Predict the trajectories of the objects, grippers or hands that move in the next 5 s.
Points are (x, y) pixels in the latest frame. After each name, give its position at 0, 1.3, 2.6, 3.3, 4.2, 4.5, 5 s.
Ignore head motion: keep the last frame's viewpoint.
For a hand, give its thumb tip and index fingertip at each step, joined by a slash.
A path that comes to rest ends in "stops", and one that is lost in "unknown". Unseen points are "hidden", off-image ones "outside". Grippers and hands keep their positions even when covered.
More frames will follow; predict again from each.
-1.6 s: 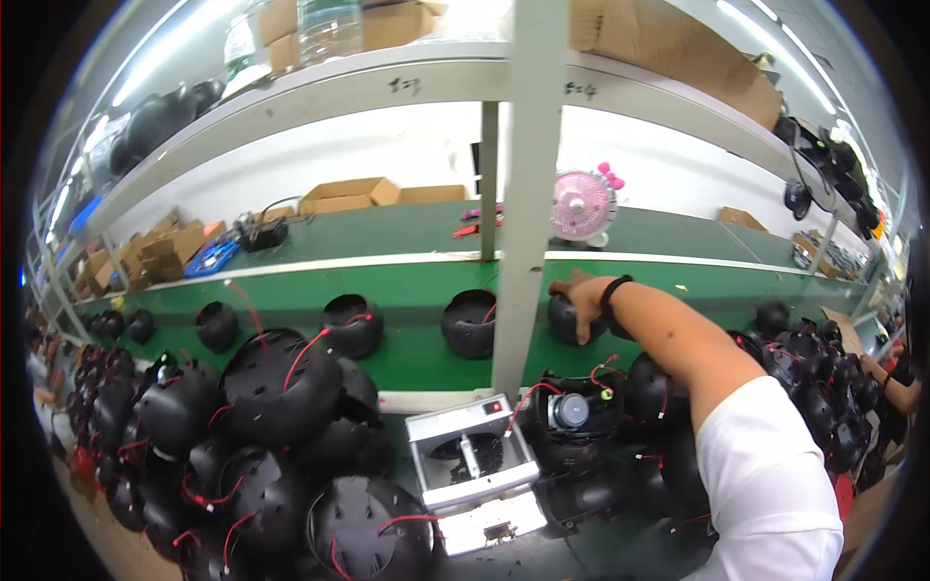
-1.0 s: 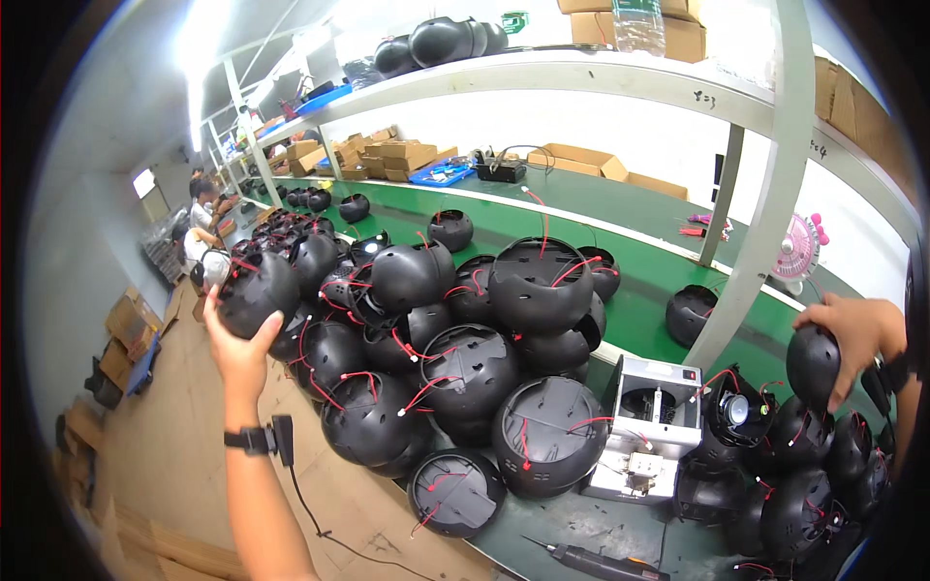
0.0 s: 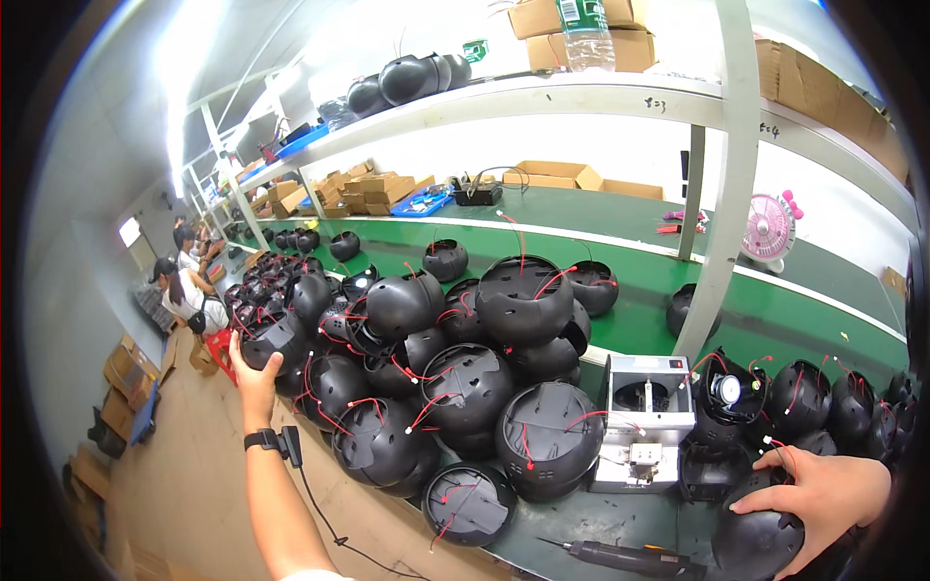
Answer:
black round plastic housing with red wire: (759, 529) (748, 535) (746, 521) (602, 379) (401, 364) (433, 351) (433, 351)
left hand: (279, 353)/(237, 331) (220, 384)/(234, 372) (229, 348)/(254, 346) (246, 484)/(235, 444) (378, 526)/(359, 504) (432, 567)/(426, 534) outside/(628, 551)
right hand: (784, 564)/(743, 502) outside/(744, 505) (761, 580)/(742, 486) (641, 463)/(587, 292) (455, 412)/(378, 326) (505, 337)/(476, 255) (750, 298)/(747, 264)

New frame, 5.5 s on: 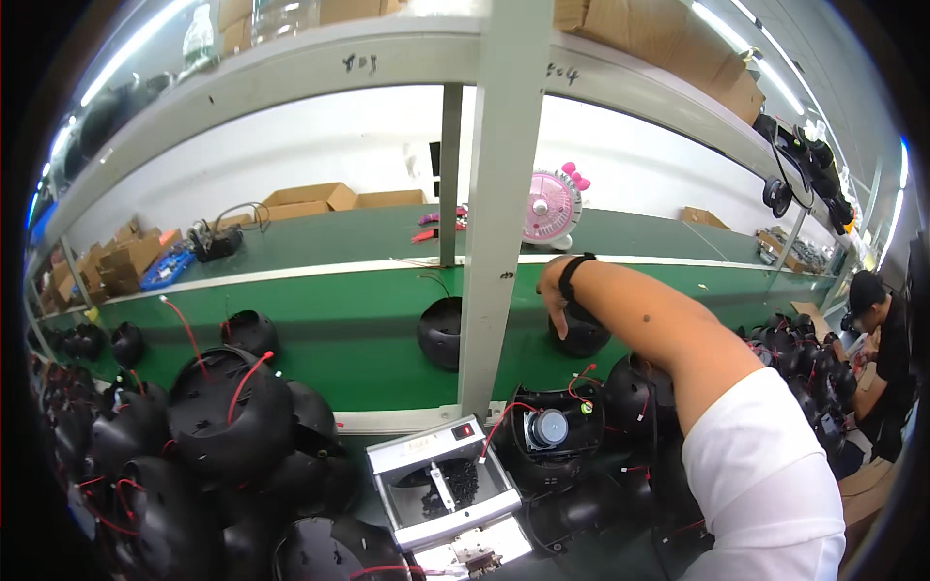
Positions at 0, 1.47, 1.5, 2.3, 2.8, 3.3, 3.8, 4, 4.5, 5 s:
black round plastic housing with red wire: (580, 328) (717, 223) (726, 224) (638, 226) (909, 288) (891, 294) (826, 347) (814, 356) (809, 374) (809, 374)
black round plastic housing with red wire: (445, 333) (445, 333) (445, 333) (431, 335) (495, 276) (542, 311) (574, 324) (587, 319) (614, 322) (722, 304)
left hand: outside (662, 438)/(615, 398) (641, 401)/(591, 366) (520, 335)/(464, 279) (715, 250)/(653, 227) (693, 382)/(695, 258) (769, 408)/(783, 280) (775, 402)/(787, 276) (795, 390)/(808, 284) (809, 344)/(805, 273)
right hand: (561, 342)/(541, 309) (597, 245)/(582, 211) (598, 242)/(583, 205) (594, 274)/(532, 201) (821, 304)/(755, 191) (863, 323)/(846, 233) (818, 371)/(807, 323) (806, 387)/(797, 338) (830, 382)/(840, 352) (847, 406)/(838, 407)

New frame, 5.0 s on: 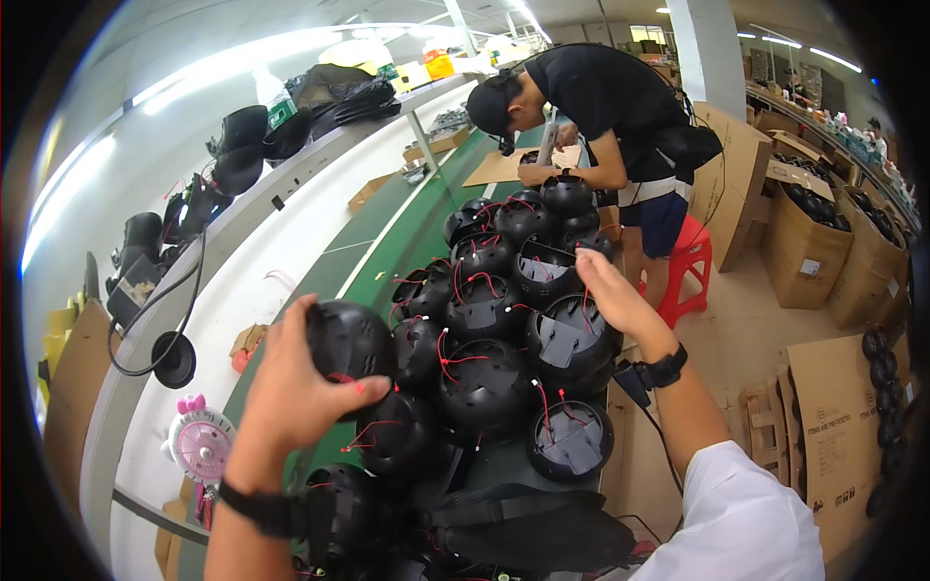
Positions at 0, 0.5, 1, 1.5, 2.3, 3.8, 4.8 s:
black round plastic housing with red wire: (347, 356) (422, 269) (458, 270) (466, 271) hidden hidden hidden
left hand: (376, 389)/(303, 307) (446, 291)/(374, 237) (393, 307)/(329, 246) outside outside unknown
right hand: (579, 260)/(579, 254) (480, 336)/(431, 222) (468, 300)/(463, 235) (475, 245)/(473, 187) unknown

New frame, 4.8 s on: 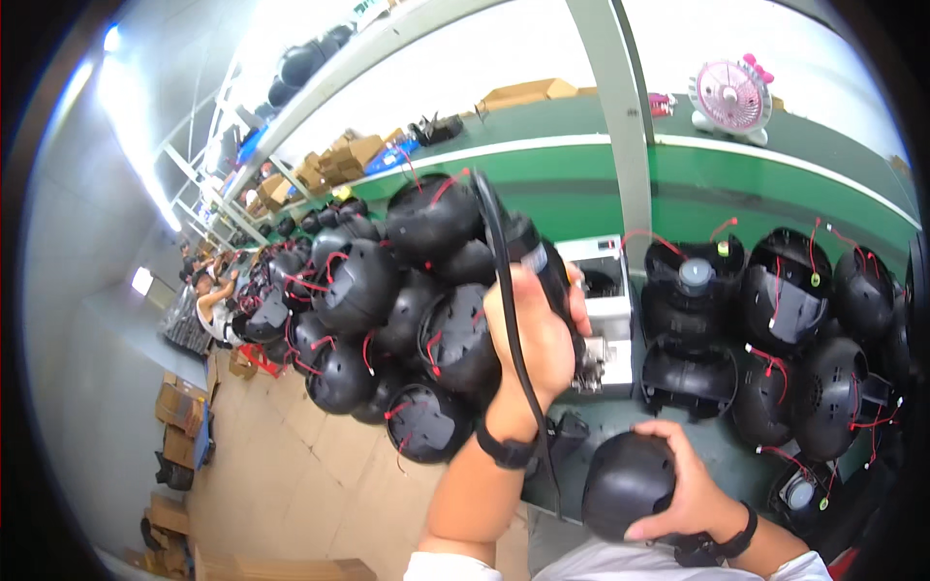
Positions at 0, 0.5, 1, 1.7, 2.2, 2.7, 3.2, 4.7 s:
black round plastic housing with red wire: (632, 487) (630, 478) (627, 479) (620, 459) (611, 460) (612, 460) (603, 463) (616, 471)
black electric screwdriver with orange trigger: (535, 283) (464, 327) (516, 464) (579, 457) (471, 347) (470, 355) (612, 442) (511, 274)
left hand: (485, 275)/(568, 279) (356, 344)/(487, 281) outside/(525, 442) (564, 545)/(556, 465) (352, 391)/(482, 309) (317, 364)/(468, 297) outside/(663, 431) (430, 233)/(530, 249)
right hand: (622, 536)/(638, 429) (621, 539)/(645, 417) (618, 540)/(640, 421) (594, 511)/(638, 415) (595, 508)/(630, 410) (591, 511)/(631, 410) (580, 514)/(623, 413) (598, 543)/(624, 433)

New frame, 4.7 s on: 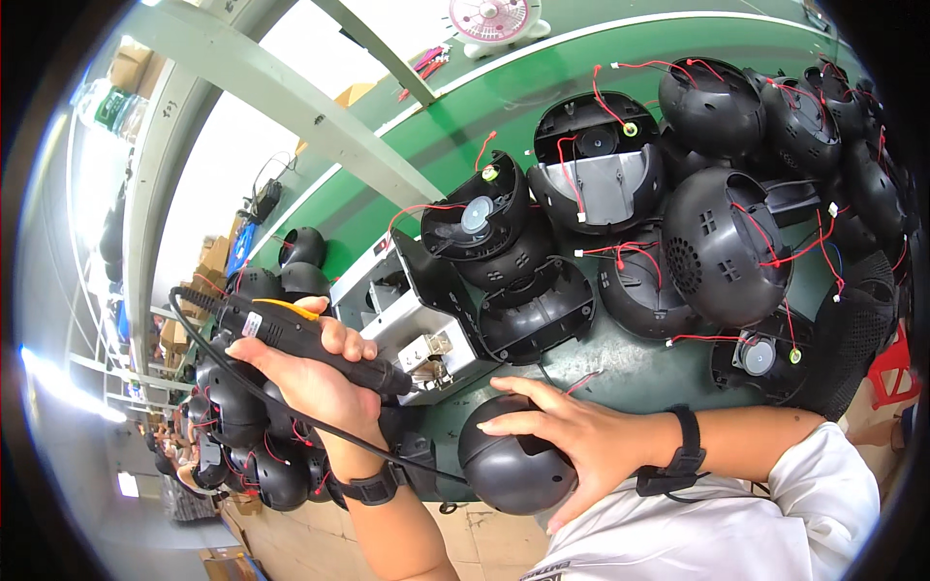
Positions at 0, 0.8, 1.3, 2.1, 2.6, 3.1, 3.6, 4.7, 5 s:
black electric screwdriver with orange trigger: (305, 340) (278, 372) (262, 394) (329, 287) (338, 289) (296, 324) (299, 344) (288, 356) (305, 304)
left hand: (221, 356)/(315, 305) (213, 417)/(297, 334) (193, 440)/(275, 353) (270, 251)/(349, 258) (272, 242)/(348, 256) (224, 305)/(312, 281) (227, 376)/(321, 309) (219, 394)/(299, 318) (240, 308)/(331, 276)

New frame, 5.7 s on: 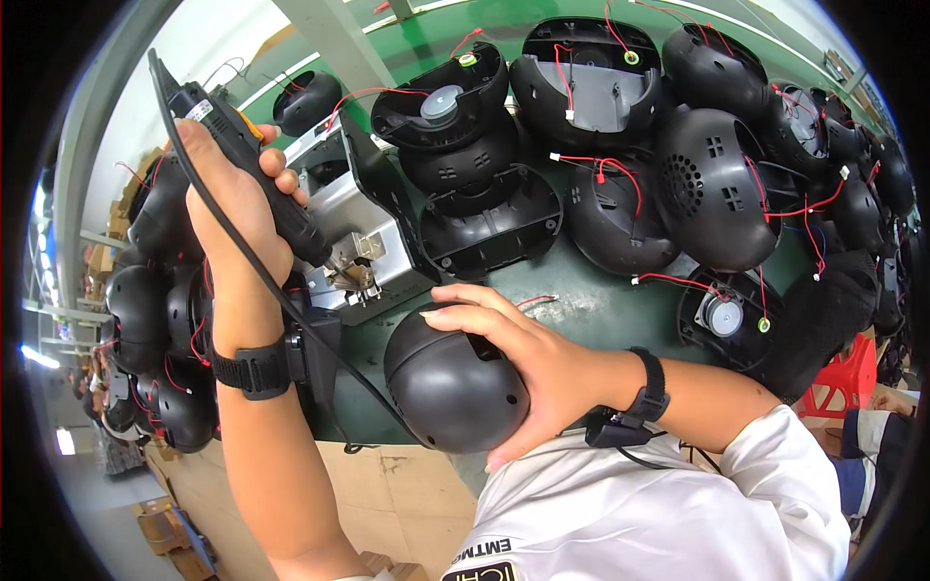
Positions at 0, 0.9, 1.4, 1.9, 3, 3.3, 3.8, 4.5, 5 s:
black electric screwdriver with orange trigger: (244, 167) (210, 190) (229, 259) (206, 243) (218, 206) (197, 242) (203, 244) (200, 224) (199, 252)
left hand: (179, 119)/(270, 133) (131, 170)/(235, 146) (132, 306)/(265, 216) (120, 303)/(232, 199) (135, 184)/(233, 159) (105, 290)/(224, 195) (119, 279)/(223, 202) (111, 287)/(228, 193) (112, 314)/(232, 208)

